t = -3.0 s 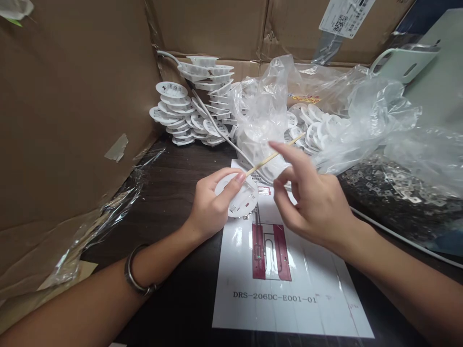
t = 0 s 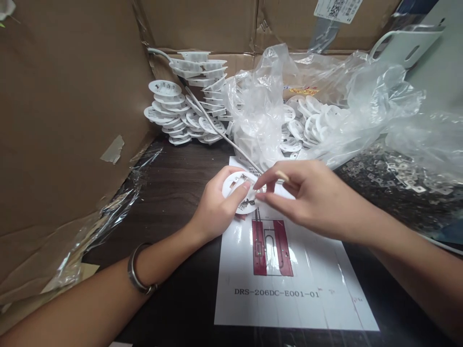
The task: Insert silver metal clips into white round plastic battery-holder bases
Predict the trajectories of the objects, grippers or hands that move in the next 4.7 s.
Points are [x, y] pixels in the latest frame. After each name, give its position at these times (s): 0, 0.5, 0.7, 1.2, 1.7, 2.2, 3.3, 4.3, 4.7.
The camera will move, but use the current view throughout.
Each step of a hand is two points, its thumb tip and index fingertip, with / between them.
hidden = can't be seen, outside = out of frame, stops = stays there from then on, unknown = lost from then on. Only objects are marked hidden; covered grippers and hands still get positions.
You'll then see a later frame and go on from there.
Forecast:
thin wooden stick: [281, 176] [284, 176] [291, 170] [293, 168] [288, 171] [290, 173] [282, 172] [308, 157] [298, 161]
small silver metal clip: [254, 193] [254, 185] [255, 184] [256, 180] [253, 178] [254, 182] [254, 189] hidden hidden
right hand: [262, 193]/[258, 193] [262, 186]/[259, 190] [262, 183]/[257, 186] [261, 180]/[258, 186] [255, 179]/[258, 184] [259, 185]/[262, 191] [257, 193]/[264, 192] [258, 173]/[265, 169] [255, 174]/[255, 179]

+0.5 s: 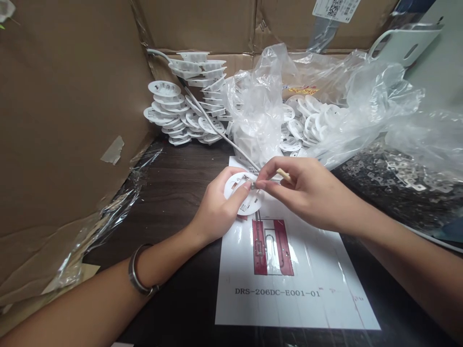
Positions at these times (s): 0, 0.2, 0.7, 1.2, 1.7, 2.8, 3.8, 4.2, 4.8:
thin wooden stick: [284, 175] [291, 169] [293, 167] [288, 170] [290, 172] [282, 172] [307, 156] [298, 160] [294, 162]
left hand: [254, 183]/[250, 181] [256, 185]/[251, 180] [256, 185]/[252, 181] [255, 184]/[252, 181] [253, 183]/[248, 180] [253, 190]/[251, 184] [245, 178]/[245, 175] stops
right hand: [262, 186]/[259, 189] [262, 182]/[257, 185] [261, 179]/[258, 185] [255, 179]/[258, 183] [259, 185]/[262, 191] [257, 193]/[264, 192] [258, 173]/[265, 169] [255, 173]/[255, 179] [255, 173]/[254, 182]

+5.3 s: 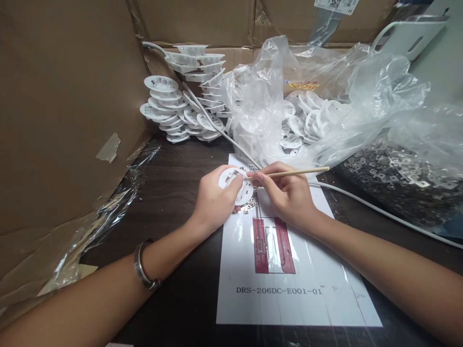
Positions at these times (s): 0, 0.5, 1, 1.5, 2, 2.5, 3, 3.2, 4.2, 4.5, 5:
white round plastic battery-holder base: [236, 187] [237, 186] [237, 187] [238, 189] [242, 193] [243, 195] [242, 196] [242, 196] [243, 198] stops
thin wooden stick: [287, 173] [293, 176] [292, 181] [291, 183] [299, 172] [294, 174] [293, 171] [292, 172] [287, 169] stops
left hand: [246, 176]/[245, 177] [245, 176]/[245, 174] [246, 177]/[247, 175] [247, 179]/[248, 177] [251, 182]/[254, 179] [252, 182]/[255, 182] [251, 183]/[254, 181] [250, 183]/[254, 182] [250, 187]/[255, 187] stops

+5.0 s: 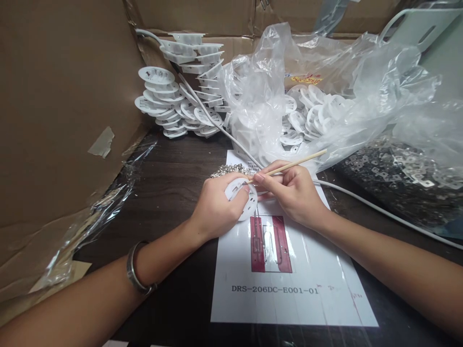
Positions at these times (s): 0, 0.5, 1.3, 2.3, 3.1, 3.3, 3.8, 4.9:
thin wooden stick: [287, 167] [292, 168] [293, 167] [297, 176] [299, 172] [298, 175] [299, 179] [299, 173]
right hand: [252, 177]/[253, 181] [258, 171]/[257, 177] [259, 171]/[256, 183] [256, 179]/[250, 186] stops

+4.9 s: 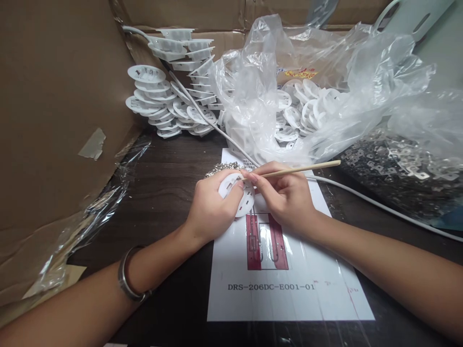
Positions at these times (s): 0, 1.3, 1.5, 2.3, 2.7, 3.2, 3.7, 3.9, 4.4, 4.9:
thin wooden stick: [292, 171] [295, 172] [293, 172] [291, 171] [288, 171] [291, 172] [290, 172] [290, 173] [289, 176] [307, 166]
right hand: [251, 176]/[245, 187] [250, 175]/[242, 179] [250, 174]/[242, 177] [251, 173]/[243, 176] [246, 173]/[239, 176] [249, 173]/[241, 177] [247, 175]/[240, 178] [248, 177]/[240, 180] [248, 177]/[242, 180] [264, 169]/[260, 173]

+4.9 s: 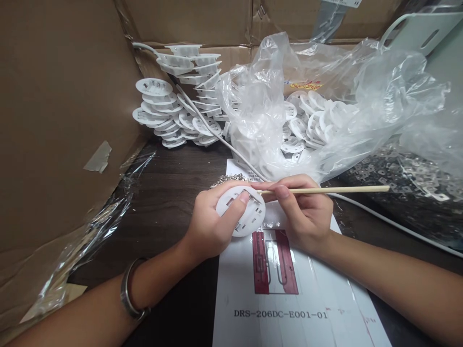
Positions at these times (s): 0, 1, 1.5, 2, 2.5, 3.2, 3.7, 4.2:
white round plastic battery-holder base: [241, 210] [241, 200] [256, 206] [252, 187] [243, 180] [243, 187] [239, 182] [237, 182]
thin wooden stick: [322, 190] [294, 211] [307, 198] [300, 205] [296, 200] [274, 187] [278, 190] [267, 184]
left hand: [248, 194]/[256, 191] [242, 188]/[247, 185] [244, 186]/[248, 200] [244, 180]/[244, 166] [259, 196]/[244, 166] [262, 203]/[241, 170] [256, 189]/[239, 165] [238, 183]/[234, 165]
right hand: [274, 189]/[270, 193] [257, 193]/[260, 207] [263, 183]/[268, 202] [266, 182]/[269, 189] [260, 194]/[266, 175] [281, 181]/[265, 166] [275, 181]/[279, 173] [267, 189]/[269, 170]

